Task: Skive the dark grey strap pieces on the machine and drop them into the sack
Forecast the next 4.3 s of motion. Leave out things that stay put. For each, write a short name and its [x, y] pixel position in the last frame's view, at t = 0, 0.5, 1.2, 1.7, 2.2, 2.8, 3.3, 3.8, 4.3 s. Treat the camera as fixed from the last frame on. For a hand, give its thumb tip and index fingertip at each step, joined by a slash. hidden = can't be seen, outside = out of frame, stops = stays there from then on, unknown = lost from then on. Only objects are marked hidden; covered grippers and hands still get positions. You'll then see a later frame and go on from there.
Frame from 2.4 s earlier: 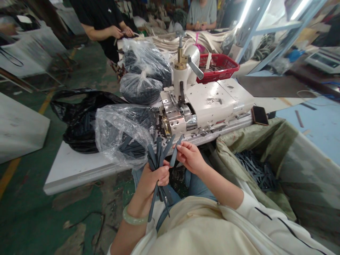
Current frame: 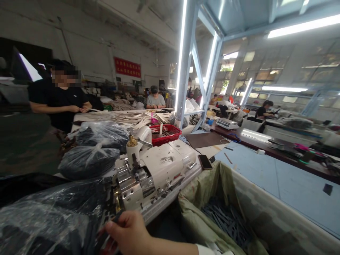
dark grey strap piece: [106, 229] [129, 218] [139, 231] [130, 241] [129, 240] [138, 194] hidden hidden hidden
right hand: [106, 220]/[106, 234] [120, 222]/[118, 230] [144, 227]/[140, 219] [137, 230]/[134, 222] [135, 229]/[132, 223] [138, 197]/[138, 208] unknown

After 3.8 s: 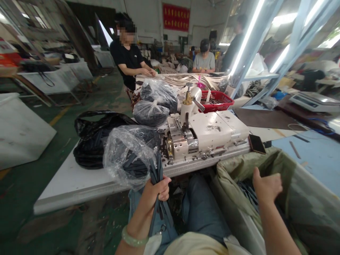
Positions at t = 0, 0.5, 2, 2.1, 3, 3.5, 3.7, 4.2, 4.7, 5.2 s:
bundle of dark grey straps: [158, 184] [169, 193] [165, 191] [165, 191] [164, 193] [165, 191] stops
dark grey strap piece: hidden [174, 172] [180, 171] [180, 171] [184, 172] [181, 171] [181, 171] [182, 171] [182, 171] [182, 165]
left hand: [171, 178]/[168, 180] [184, 187]/[179, 189] [178, 184]/[174, 188] [178, 184]/[174, 188] [178, 187]/[176, 187] [178, 186]/[174, 188] [178, 186]/[173, 188] [177, 186]/[176, 187] stops
right hand: [259, 167]/[278, 168] [173, 164]/[172, 166] [181, 170]/[177, 166] [181, 171]/[178, 167] [182, 166]/[188, 172] [183, 170]/[180, 169] [184, 169]/[180, 169] [180, 169]/[183, 175] [180, 169]/[184, 174] [184, 163]/[179, 170]

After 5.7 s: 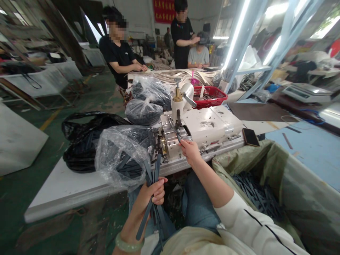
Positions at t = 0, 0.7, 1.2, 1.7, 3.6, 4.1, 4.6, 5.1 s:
bundle of dark grey straps: [153, 187] [161, 185] [152, 189] [154, 184] hidden hidden [146, 180] [146, 190]
dark grey strap piece: hidden [167, 166] [179, 160] [175, 166] hidden hidden hidden hidden
left hand: [165, 180]/[167, 181] [173, 179]/[175, 180] [165, 181]/[168, 181] [166, 172]/[167, 180] unknown
right hand: [180, 139]/[180, 146] [242, 162]/[235, 161] [189, 148]/[183, 153] [186, 158]/[180, 162] [245, 164]/[247, 170] [172, 164]/[174, 174] [174, 151]/[170, 157] [173, 159]/[166, 159]

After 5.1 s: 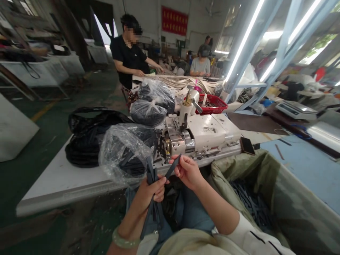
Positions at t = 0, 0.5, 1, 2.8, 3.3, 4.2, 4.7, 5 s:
bundle of dark grey straps: [152, 186] [156, 189] [158, 188] hidden hidden [157, 183] [161, 184] [164, 186]
left hand: [168, 178]/[166, 183] [169, 184]/[170, 184] [174, 182]/[170, 185] unknown
right hand: [180, 158]/[173, 158] [179, 161]/[178, 164] [177, 163]/[175, 164] [185, 175]/[183, 175] [182, 166]/[181, 168] [182, 159]/[178, 163] [182, 163]/[179, 163] [179, 161]/[179, 167]

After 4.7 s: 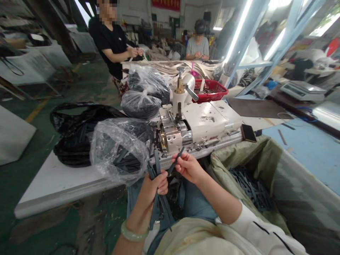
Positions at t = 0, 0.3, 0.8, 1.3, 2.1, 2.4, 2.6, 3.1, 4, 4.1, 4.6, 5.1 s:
bundle of dark grey straps: [156, 181] [159, 183] [159, 183] [156, 182] [152, 183] [156, 184] [169, 185] [153, 187] [151, 181] [150, 179] [155, 180] [148, 179]
dark grey strap piece: [176, 161] [176, 162] [176, 163] [181, 149] [188, 132] hidden hidden hidden hidden hidden hidden hidden
dark grey strap piece: hidden [163, 165] [162, 164] [158, 164] [155, 166] [159, 165] [174, 165] [177, 165] [177, 178] [176, 176] [181, 183] [180, 135]
left hand: [169, 172]/[168, 176] [171, 173]/[172, 177] [172, 176]/[172, 177] [168, 175]/[171, 172] [164, 176]/[167, 172] [168, 177]/[172, 173] [181, 179]/[184, 177] [166, 178]/[171, 177] [166, 170]/[160, 171] [166, 169]/[159, 172] [170, 173]/[169, 173] [162, 169]/[160, 171]
right hand: [177, 158]/[174, 158] [174, 156]/[175, 162] [179, 154]/[174, 160] [178, 144]/[177, 151] [192, 129]/[190, 137] [241, 150]/[252, 150] [212, 155]/[210, 150] [186, 149]/[186, 155] [183, 185]/[180, 166] [183, 186]/[180, 167] [178, 173]/[172, 195] [179, 132]/[181, 140]

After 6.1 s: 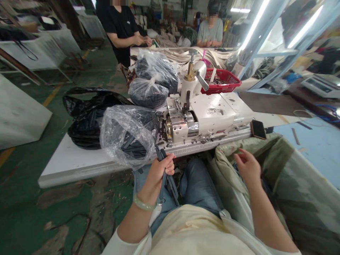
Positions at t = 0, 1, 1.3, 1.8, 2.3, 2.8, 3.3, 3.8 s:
bundle of dark grey straps: [163, 164] [152, 169] [153, 169] [152, 168] [152, 167] [152, 167] [151, 164] [147, 165]
dark grey strap piece: hidden [176, 163] [179, 161] [176, 168] [176, 166] [178, 167] [174, 156] [186, 124]
left hand: [176, 154]/[175, 158] [165, 159]/[162, 165] [165, 159]/[159, 162] [165, 161]/[162, 170] [164, 157]/[163, 163] [164, 158]/[162, 163] [164, 155]/[162, 160] [159, 155]/[157, 160]

